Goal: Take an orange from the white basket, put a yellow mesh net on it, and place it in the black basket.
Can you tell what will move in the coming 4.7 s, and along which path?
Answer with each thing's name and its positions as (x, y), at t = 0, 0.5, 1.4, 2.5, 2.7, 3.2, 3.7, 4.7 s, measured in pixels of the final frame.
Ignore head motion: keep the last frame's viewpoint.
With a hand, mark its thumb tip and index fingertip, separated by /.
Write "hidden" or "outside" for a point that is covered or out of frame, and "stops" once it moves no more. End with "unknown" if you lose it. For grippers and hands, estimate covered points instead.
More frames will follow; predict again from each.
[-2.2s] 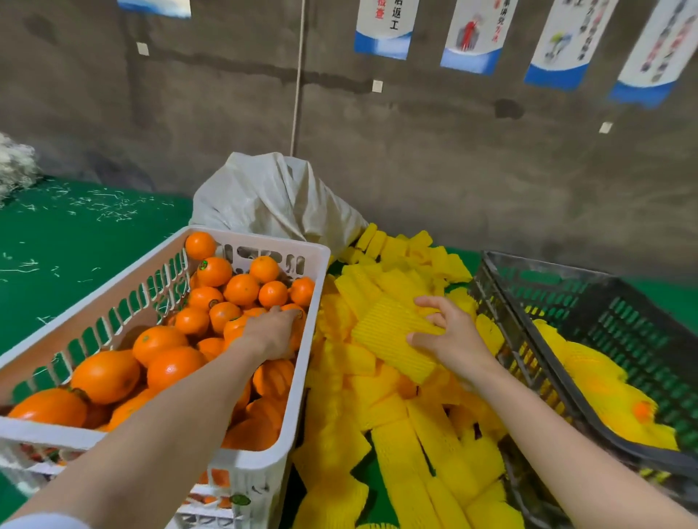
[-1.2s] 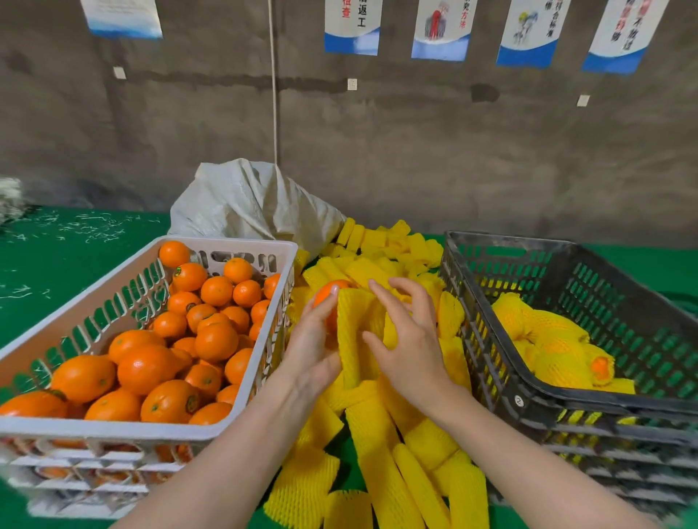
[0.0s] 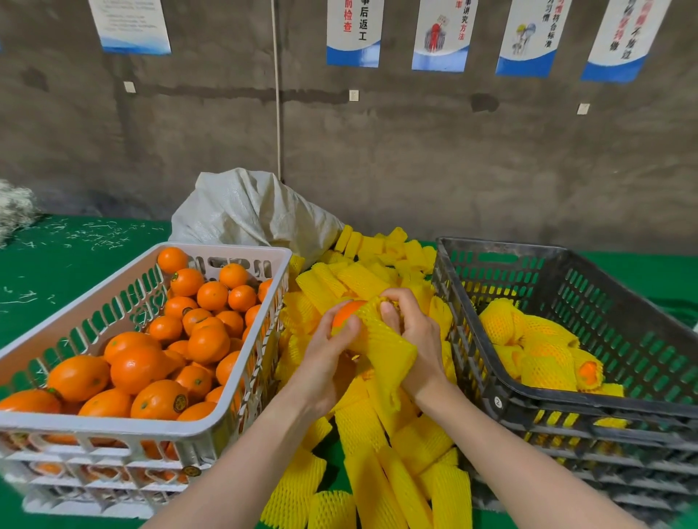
orange: (351, 321) (351, 326) (361, 323) (368, 321) (369, 324) (371, 321) (373, 330) (363, 324)
yellow mesh net: (385, 349) (383, 351) (369, 325) (371, 323) (373, 324) (371, 325) (369, 335) (364, 326)
left hand: (367, 311)/(365, 301) (387, 340)/(360, 299) (339, 292)/(370, 294) (342, 283)/(338, 320) (345, 281)/(350, 312) (335, 272)/(347, 287) (373, 299)/(395, 312) (345, 286)/(362, 301)
right hand: (385, 299)/(375, 301) (372, 297)/(374, 302) (388, 275)/(385, 302) (381, 287)/(354, 297) (387, 288)/(363, 298) (383, 284)/(359, 293) (384, 287)/(397, 308) (382, 294)/(375, 308)

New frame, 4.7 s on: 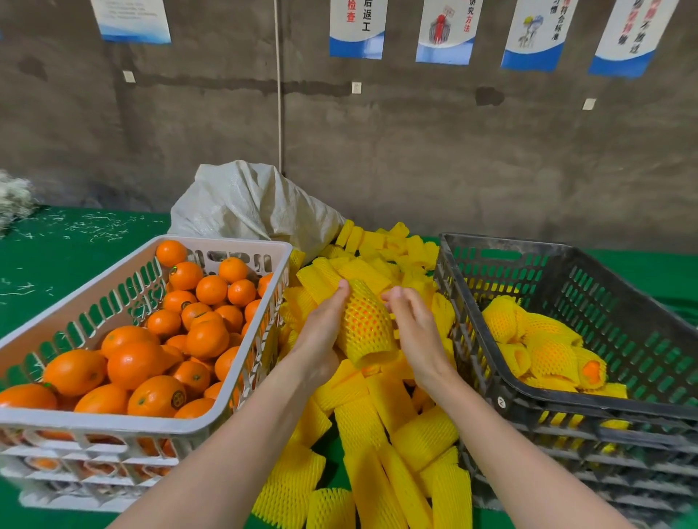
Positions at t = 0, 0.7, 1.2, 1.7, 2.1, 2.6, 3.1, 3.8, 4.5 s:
orange: (365, 322) (383, 315) (527, 288) (515, 319) stops
yellow mesh net: (366, 324) (383, 315) (524, 292) (512, 320) (512, 322) stops
orange: hidden hidden hidden hidden hidden hidden hidden (215, 331) (267, 274)
yellow mesh net: hidden hidden hidden hidden hidden hidden (335, 326) (322, 319) (303, 335)
left hand: (347, 282)/(363, 298) (372, 266)/(377, 286) (464, 286)/(465, 273) (521, 354)/(532, 330) (520, 341)/(530, 332) (397, 334)/(402, 327) (228, 336)/(254, 327) (224, 345)/(206, 310) (273, 273)/(266, 251)
right hand: (385, 291)/(377, 305) (362, 333)/(382, 276) (499, 290)/(527, 261) (507, 339)/(501, 303) (496, 313)/(497, 281) (398, 301)/(392, 289) (331, 324)/(333, 288) (319, 312)/(319, 284) (301, 309)/(291, 299)

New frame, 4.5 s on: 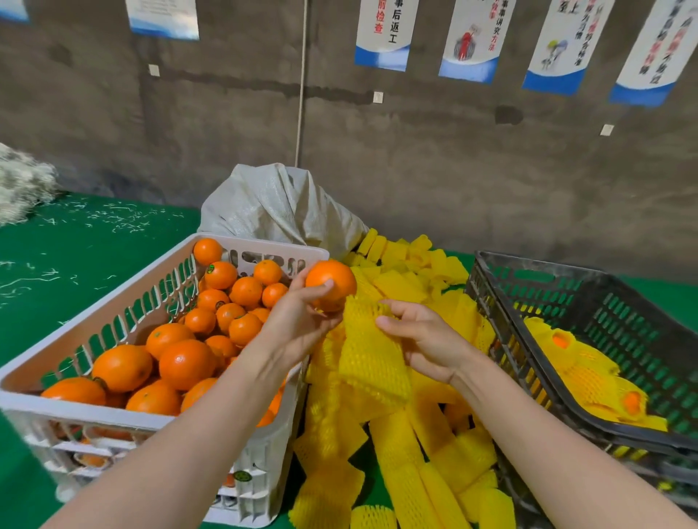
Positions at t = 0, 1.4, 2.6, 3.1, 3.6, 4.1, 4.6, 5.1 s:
orange: (329, 284) (379, 312) (393, 339) (403, 344) (411, 357) (413, 361) (419, 377) (519, 343)
yellow mesh net: (373, 349) (393, 354) (402, 344) (408, 347) (411, 357) (412, 364) (419, 380) (521, 344)
left hand: (338, 284)/(329, 260) (379, 303)/(377, 288) (366, 297)/(374, 312) (375, 300)/(376, 344) (380, 309)/(392, 347) (411, 326)/(420, 349) (426, 340)/(429, 352) (500, 294)/(519, 318)
right hand: (372, 323)/(357, 311) (398, 320)/(399, 320) (430, 309)/(403, 319) (423, 307)/(392, 314) (428, 325)/(397, 328) (432, 340)/(425, 334) (450, 334)/(447, 333) (508, 367)/(517, 313)

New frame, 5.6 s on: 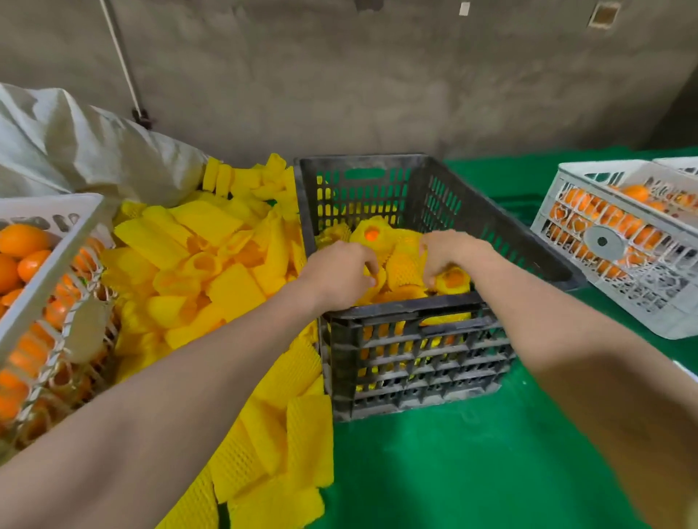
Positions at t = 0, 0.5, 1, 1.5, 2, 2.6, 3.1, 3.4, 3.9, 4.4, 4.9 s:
orange: (316, 271) (358, 285) (358, 285) hidden hidden hidden hidden hidden hidden hidden hidden
yellow mesh net: (316, 272) (358, 285) (358, 285) hidden hidden hidden hidden hidden hidden hidden hidden
orange: outside outside outside outside outside outside outside outside (20, 277) (64, 291) (106, 294)
yellow mesh net: (224, 383) (224, 383) (224, 383) (212, 364) (37, 330) (30, 342) (81, 348) (96, 346) (122, 294) (133, 287) (156, 291)
left hand: (372, 273)/(375, 268) (322, 253)/(333, 246) (111, 287)/(123, 286) (84, 347)/(91, 322) outside outside outside (12, 255)/(16, 231) (27, 265)/(50, 231) (18, 241)/(77, 238) (58, 241)/(72, 271)
right hand: (429, 287)/(426, 258) (363, 238)/(369, 225) (209, 410)/(227, 380) (195, 330)/(174, 327) outside/(10, 291) (2, 294)/outside outside (2, 295)/outside (104, 243)/(100, 251) (127, 218)/(108, 229) (160, 269)/(127, 282)

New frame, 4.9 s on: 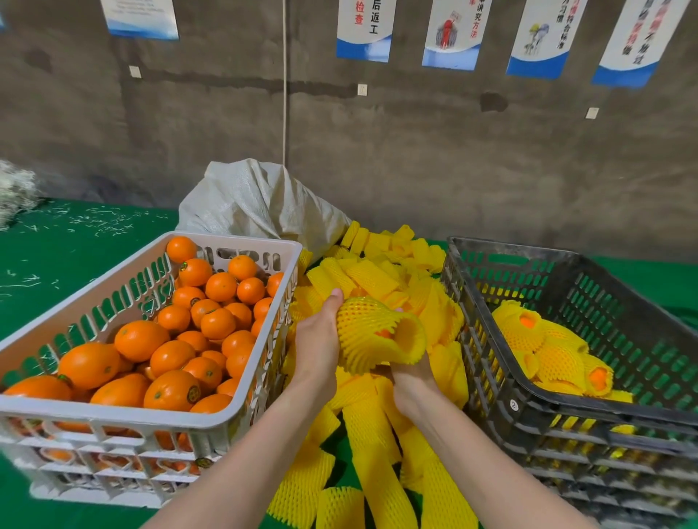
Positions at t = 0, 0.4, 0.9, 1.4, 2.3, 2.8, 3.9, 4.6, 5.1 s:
orange: (369, 330) (370, 340) (380, 338) (381, 339) (381, 341) (520, 292) (556, 321) stops
yellow mesh net: (377, 334) (373, 343) (383, 339) (382, 339) (381, 343) (512, 294) (556, 325) stops
orange: (173, 393) (173, 393) (173, 393) (173, 393) (173, 393) (173, 393) (173, 393) (189, 368) (198, 353)
yellow mesh net: (369, 428) (369, 428) (369, 428) (369, 428) (369, 428) (369, 428) (369, 428) (369, 428) (342, 433)
left hand: (341, 285)/(345, 308) (350, 294)/(337, 340) (346, 297)/(346, 336) (349, 292)/(362, 318) (381, 306)/(395, 318) (460, 289)/(479, 295) (512, 353)/(519, 326) unknown
right hand: (390, 318)/(375, 323) (397, 309)/(370, 316) (392, 303)/(364, 312) (395, 308)/(366, 312) (386, 310)/(390, 292) (493, 292)/(520, 268) (480, 281)/(482, 266) (329, 333)/(327, 324) (311, 420)/(320, 408)

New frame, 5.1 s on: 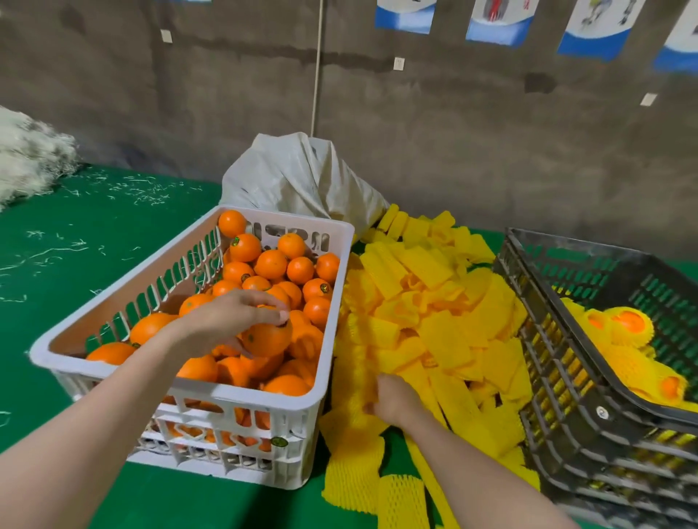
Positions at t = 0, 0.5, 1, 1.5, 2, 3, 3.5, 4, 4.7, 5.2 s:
orange: (265, 332) (362, 287) (422, 313) (415, 310) (424, 319) (438, 326) (436, 330) (452, 330) (461, 330) (454, 331)
yellow mesh net: (393, 420) (428, 354) (424, 384) (451, 375) (462, 361) (446, 338) (436, 337) (457, 332) (455, 337) (451, 332)
left hand: (289, 314)/(292, 310) (359, 256)/(368, 260) (434, 302)/(423, 287) (421, 294)/(416, 285) (454, 331)/(426, 292) (416, 298)/(436, 298) (428, 282)/(418, 321) (432, 289)/(429, 330) (466, 287)/(470, 301) (460, 286)/(471, 305)
right hand: (365, 406)/(373, 394) (433, 319)/(445, 308) (453, 349)/(457, 336) (458, 316)/(444, 310) (462, 311)/(458, 319) (471, 283)/(456, 312) (473, 288)/(451, 308) (470, 298)/(445, 300) (494, 281)/(472, 311) (467, 281)/(468, 295)

